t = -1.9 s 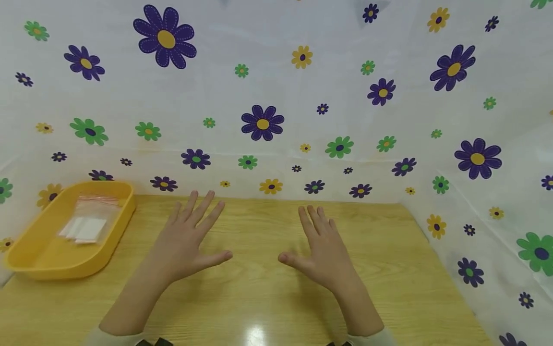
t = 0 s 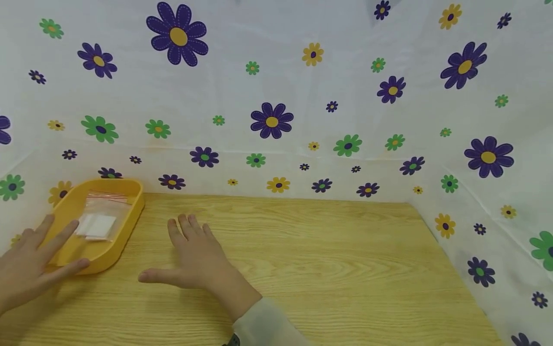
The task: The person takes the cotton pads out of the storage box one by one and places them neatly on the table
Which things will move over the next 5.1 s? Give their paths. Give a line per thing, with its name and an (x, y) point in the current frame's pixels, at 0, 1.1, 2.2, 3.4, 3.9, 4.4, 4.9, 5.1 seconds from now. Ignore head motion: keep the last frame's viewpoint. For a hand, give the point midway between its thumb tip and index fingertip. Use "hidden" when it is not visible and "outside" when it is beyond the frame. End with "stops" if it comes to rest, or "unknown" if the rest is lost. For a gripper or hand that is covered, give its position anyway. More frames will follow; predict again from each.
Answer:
yellow plastic storage box: (92, 226) (103, 228) (134, 231) (170, 227) (187, 225) (199, 225) (210, 224) (215, 224)
left hand: (86, 234) (88, 236) (113, 235) (150, 230) (166, 228) unknown
right hand: (154, 240) (126, 236) (150, 228) (181, 228) (195, 228) (205, 228) (216, 228) (219, 228)

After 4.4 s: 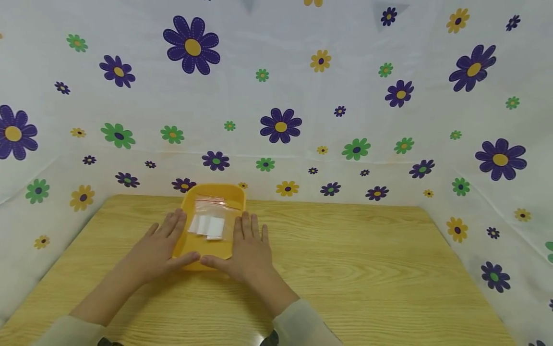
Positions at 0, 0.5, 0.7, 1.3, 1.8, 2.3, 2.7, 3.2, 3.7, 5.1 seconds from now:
yellow plastic storage box: (212, 227) (222, 226) (226, 226) (236, 226) (242, 226) (247, 226) (252, 226) hidden hidden (263, 229)
right hand: (216, 230) (226, 231) (230, 230) (240, 231) (247, 231) (252, 232) (257, 232) unknown

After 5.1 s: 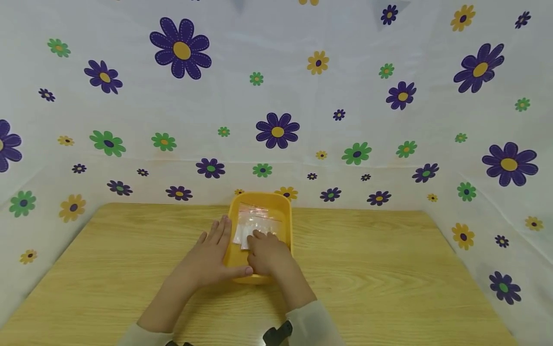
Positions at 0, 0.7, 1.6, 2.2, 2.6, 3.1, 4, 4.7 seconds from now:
cotton pad in clear zip bag: (264, 229) (254, 241) (251, 241) (249, 241) (248, 240) (248, 241) (249, 235) (266, 226)
right hand: (243, 242) (245, 229) (244, 238) (244, 231) (249, 223) (247, 223) (244, 225) (264, 216)

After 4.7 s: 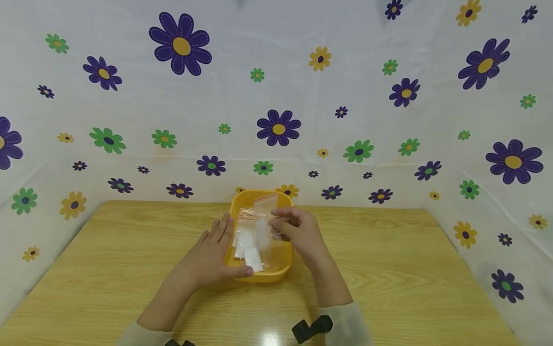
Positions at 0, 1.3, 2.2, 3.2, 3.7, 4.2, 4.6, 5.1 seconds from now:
cotton pad in clear zip bag: (267, 223) (297, 216) (307, 215) (312, 220) (309, 227) (307, 235) stops
right hand: (265, 214) (294, 208) (301, 206) (307, 212) (303, 217) (302, 224) (303, 228) (304, 231)

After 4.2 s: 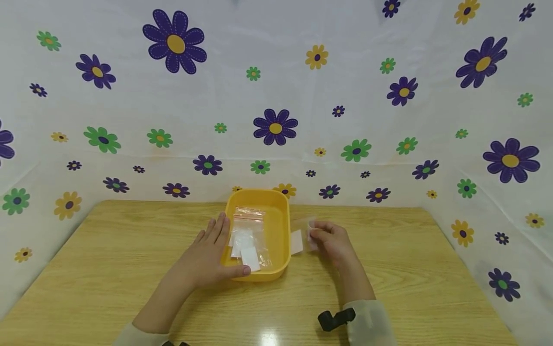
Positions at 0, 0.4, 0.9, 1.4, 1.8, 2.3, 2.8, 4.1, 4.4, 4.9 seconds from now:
right hand: (299, 223) (301, 227) (302, 230) (305, 229) (304, 228) (297, 217) (291, 210) (278, 212) (275, 213) (263, 216)

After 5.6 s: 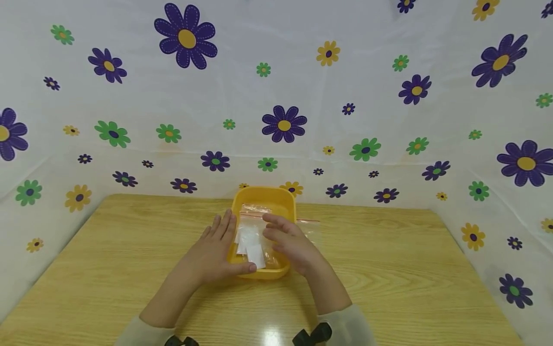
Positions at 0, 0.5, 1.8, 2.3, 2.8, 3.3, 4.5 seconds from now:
cotton pad in clear zip bag: (257, 242) (257, 242) (255, 237) (251, 238) (251, 238) (253, 239) (284, 220)
right hand: (255, 220) (246, 225) (241, 235) (248, 225) (244, 228) (249, 230) (283, 208)

